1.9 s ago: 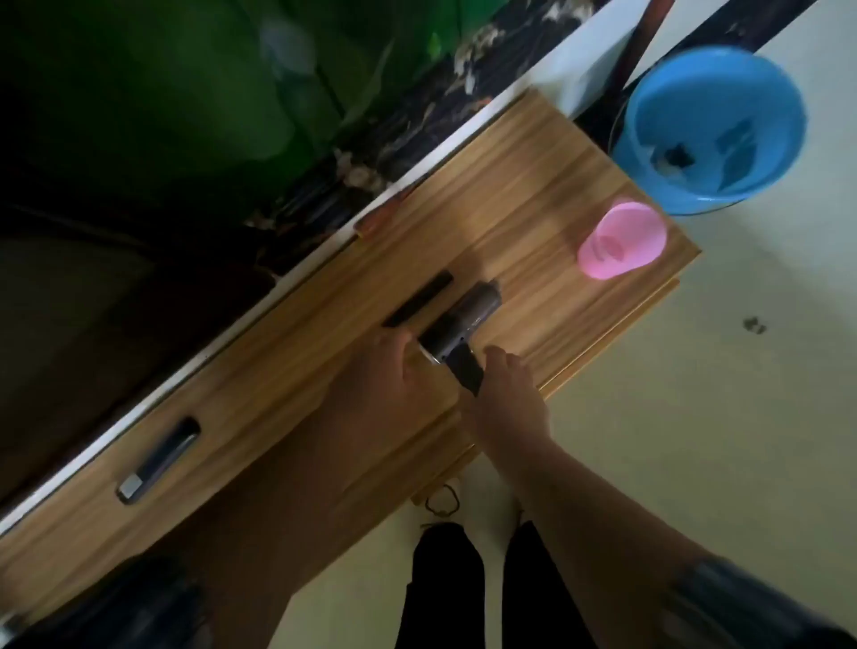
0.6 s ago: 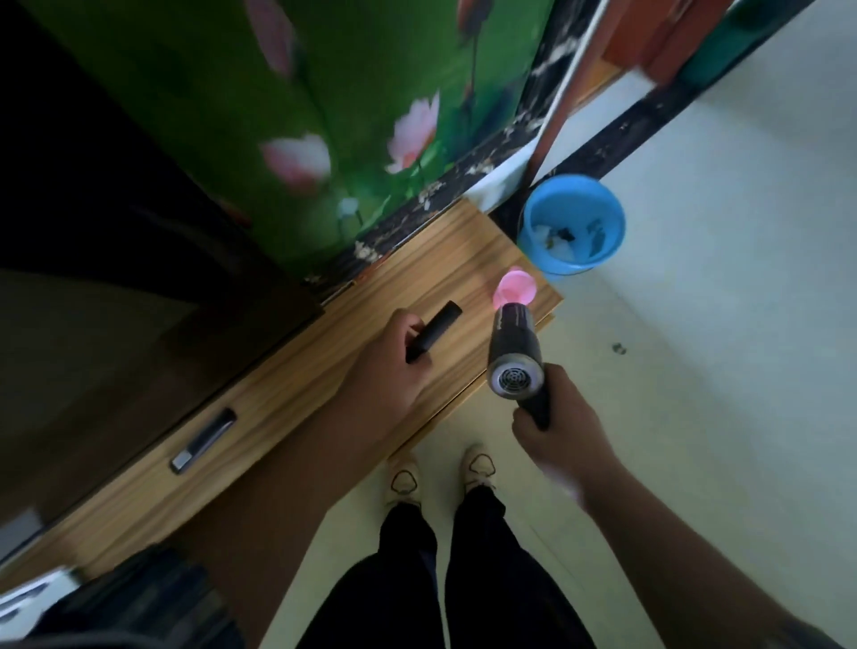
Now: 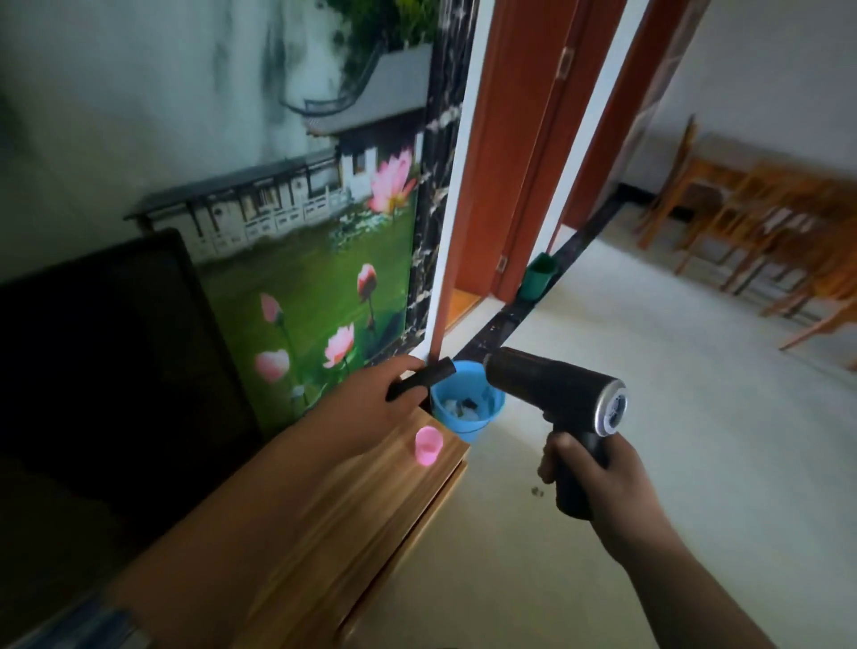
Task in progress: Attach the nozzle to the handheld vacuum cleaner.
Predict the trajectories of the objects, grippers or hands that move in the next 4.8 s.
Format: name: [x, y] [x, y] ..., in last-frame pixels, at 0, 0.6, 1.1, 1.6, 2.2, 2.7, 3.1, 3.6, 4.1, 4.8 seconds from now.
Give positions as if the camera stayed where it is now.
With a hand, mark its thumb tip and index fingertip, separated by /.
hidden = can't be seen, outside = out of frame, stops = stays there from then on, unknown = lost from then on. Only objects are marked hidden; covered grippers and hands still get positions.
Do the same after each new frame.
black handheld vacuum cleaner: [565, 400] outside outside outside outside outside outside outside outside outside
black crevice nozzle: [419, 380] [733, 356] [810, 324] [754, 291] [756, 281] [777, 294] [812, 300] [818, 314] outside outside
left hand: [421, 391]/[430, 374] [793, 382]/[813, 344] [845, 336]/outside [819, 297]/[783, 311] [828, 289]/[773, 288] outside/[803, 300] outside/[833, 310] outside/[815, 337] outside outside
right hand: [552, 436]/[551, 448] outside outside outside outside outside outside outside outside outside

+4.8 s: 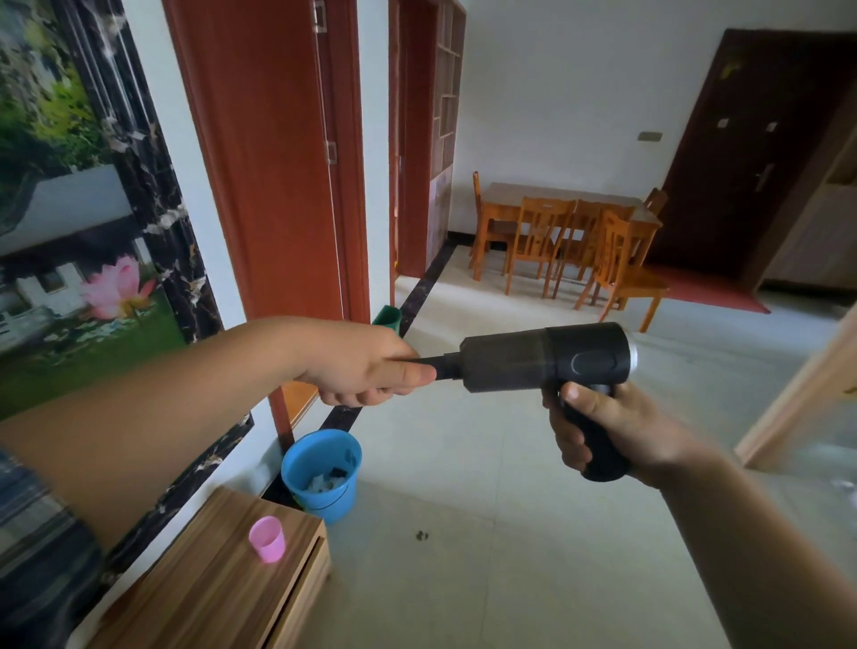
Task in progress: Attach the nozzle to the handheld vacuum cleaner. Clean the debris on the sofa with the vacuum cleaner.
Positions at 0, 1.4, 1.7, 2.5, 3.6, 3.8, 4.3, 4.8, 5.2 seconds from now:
black crevice nozzle: [420, 368] outside hidden hidden hidden hidden hidden hidden hidden
left hand: [438, 375]/[390, 387] outside unknown

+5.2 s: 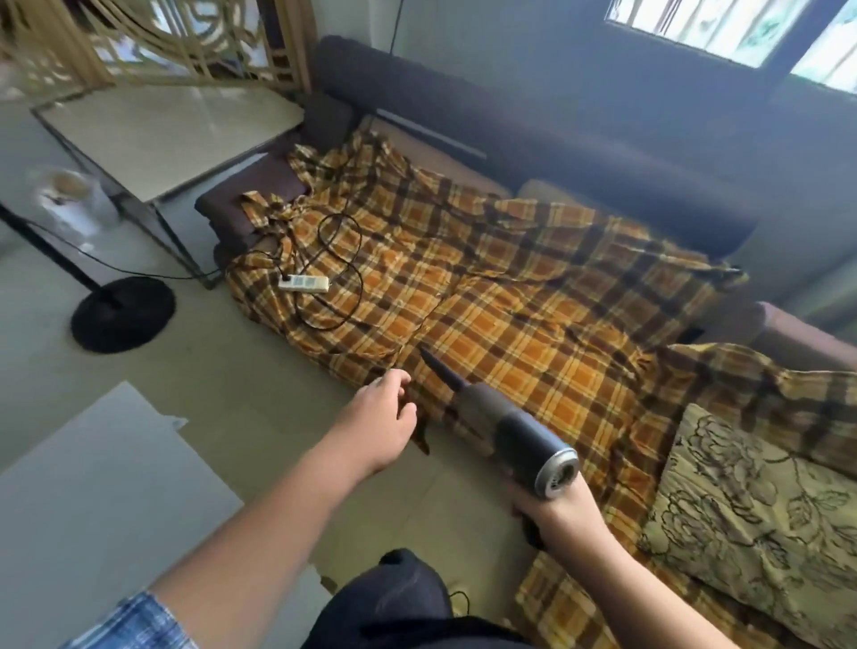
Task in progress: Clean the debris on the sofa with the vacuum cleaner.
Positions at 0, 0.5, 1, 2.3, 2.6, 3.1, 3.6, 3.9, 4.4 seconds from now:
black handheld vacuum cleaner: [517, 439] [484, 296] [468, 244] [439, 294] [460, 290] [471, 282] [483, 281] [476, 282] [458, 292]
black crevice nozzle: [441, 368] [428, 270] [428, 227] [419, 282] [441, 279] [451, 270] [465, 263] [460, 266] [447, 271]
left hand: [410, 400]/[406, 376] [389, 304]/[386, 288] [392, 253]/[388, 245] [396, 300]/[392, 294] [413, 301]/[409, 294] [432, 295]/[430, 288] [442, 290]/[440, 283] [445, 289]/[443, 283] [450, 282]/[446, 287]
right hand: [506, 491]/[514, 450] [469, 325]/[472, 337] [454, 268]/[456, 270] [431, 309]/[432, 310] [450, 303]/[451, 307] [462, 299]/[462, 300] [474, 294]/[480, 296] [469, 297]/[474, 290] [451, 302]/[457, 297]

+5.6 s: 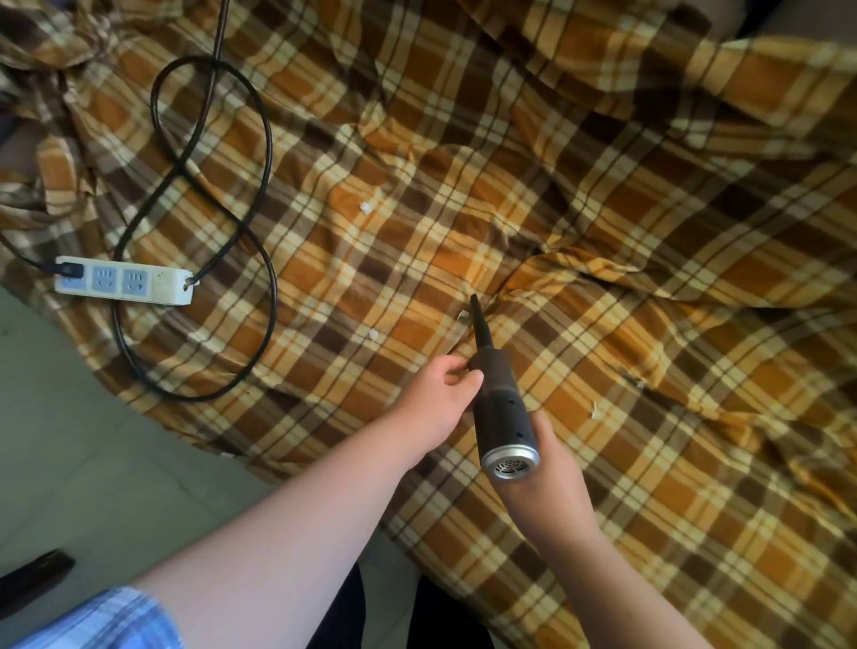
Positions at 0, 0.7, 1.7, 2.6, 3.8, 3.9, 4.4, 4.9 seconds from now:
black handheld vacuum cleaner: [501, 411] [479, 457] [517, 356] [448, 515] [435, 516] [429, 512] [405, 543] [382, 571]
black crevice nozzle: [479, 322] [450, 363] [498, 275] [419, 426] [415, 432] [414, 429] [385, 464] [358, 484]
left hand: [482, 368]/[469, 359] [449, 410]/[444, 396] [499, 314]/[488, 312] [417, 472]/[415, 459] [403, 471]/[406, 457] [401, 464]/[404, 454] [377, 488]/[378, 475] [354, 524]/[353, 507]
right hand: [482, 454]/[508, 436] [460, 507]/[496, 490] [491, 389]/[516, 373] [427, 568]/[467, 551] [410, 573]/[443, 537] [399, 568]/[428, 537] [366, 612]/[385, 585] outside/[360, 604]

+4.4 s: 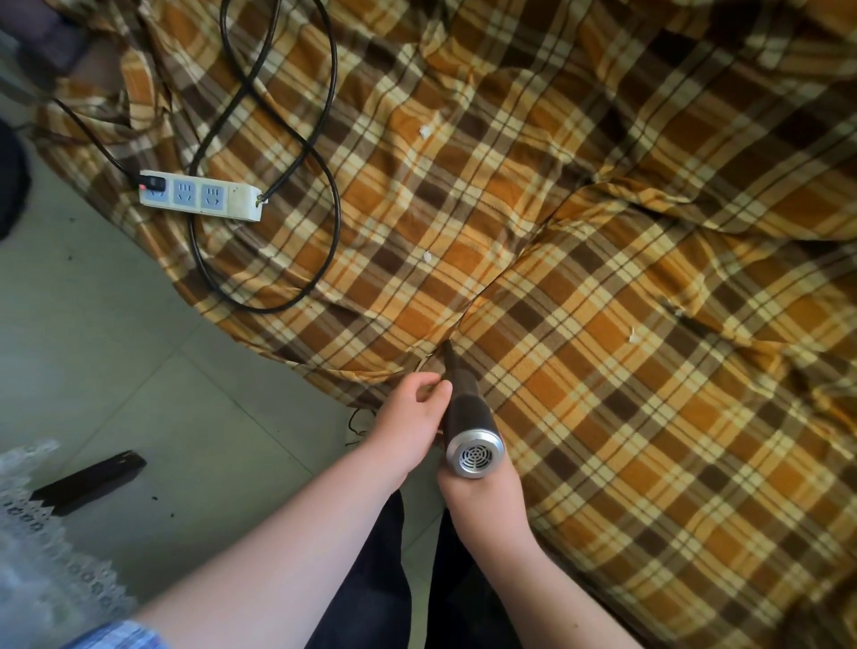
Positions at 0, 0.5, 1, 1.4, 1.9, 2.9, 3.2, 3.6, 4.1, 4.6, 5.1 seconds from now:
black handheld vacuum cleaner: [469, 422] [447, 444] [419, 467] [471, 418] [467, 327] [429, 182] [424, 174] [421, 165] [426, 145] [346, 235] [524, 237]
black crevice nozzle: [451, 357] [425, 375] [391, 405] [437, 354] [431, 254] [410, 106] [405, 94] [404, 79] [409, 57] [317, 163] [503, 162]
left hand: [443, 378]/[440, 372] [422, 407]/[418, 397] [390, 437]/[389, 433] [435, 387]/[434, 381] [431, 294]/[427, 289] [401, 144]/[403, 145] [395, 135]/[398, 135] [390, 127]/[394, 127] [396, 112]/[401, 111] [312, 210]/[319, 211] [492, 202]/[493, 203]
right hand: [441, 466]/[452, 451] [424, 498]/[430, 466] [392, 521]/[435, 460] [444, 461]/[484, 417] [442, 362]/[483, 323] [401, 213]/[437, 196] [395, 202]/[431, 183] [393, 201]/[420, 170] [395, 171]/[441, 135] [322, 270]/[348, 240] [497, 272]/[523, 253]

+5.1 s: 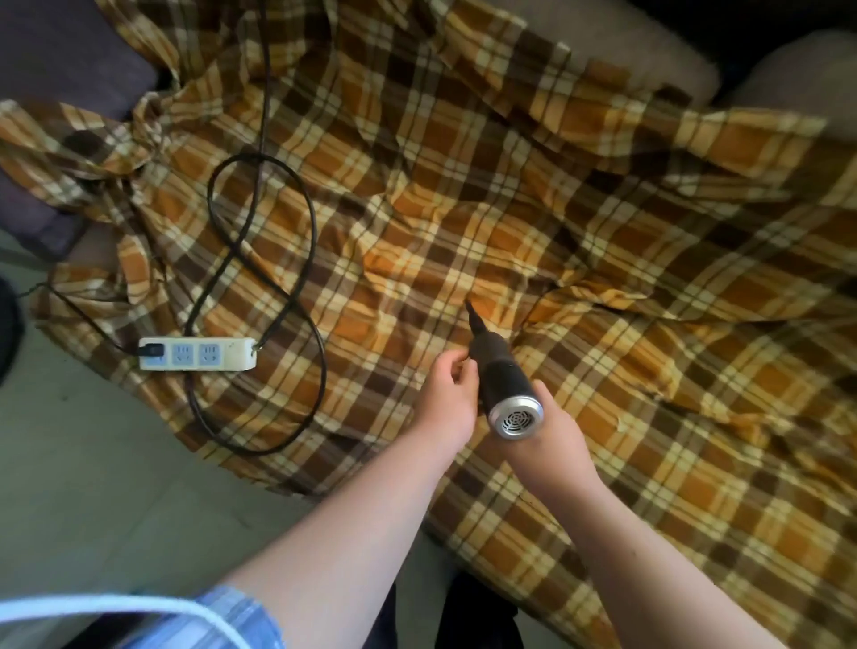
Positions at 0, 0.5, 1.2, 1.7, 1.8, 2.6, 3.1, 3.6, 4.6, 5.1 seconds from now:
black handheld vacuum cleaner: [503, 383] [587, 553] [653, 568] [699, 564] [700, 569] [772, 535] [798, 513] [779, 530] [733, 604] [609, 588]
black crevice nozzle: [474, 317] [542, 479] [644, 485] [704, 487] [706, 492] [796, 467] [808, 438] [794, 457] [749, 532] [622, 517]
left hand: [470, 356]/[471, 348] [545, 524]/[536, 504] [633, 545]/[619, 515] [682, 535]/[666, 508] [682, 540]/[666, 513] [758, 504]/[747, 487] [776, 479]/[769, 464] [764, 498]/[757, 483] [717, 567]/[705, 549] [588, 553]/[584, 536]
right hand: [485, 424]/[505, 395] [588, 607]/[607, 588] [636, 608]/[655, 596] [677, 589]/[695, 578] [679, 594]/[695, 586] [747, 550]/[761, 552] [765, 526]/[790, 526] [746, 544]/[763, 536] [696, 630]/[716, 617] [586, 619]/[601, 605]

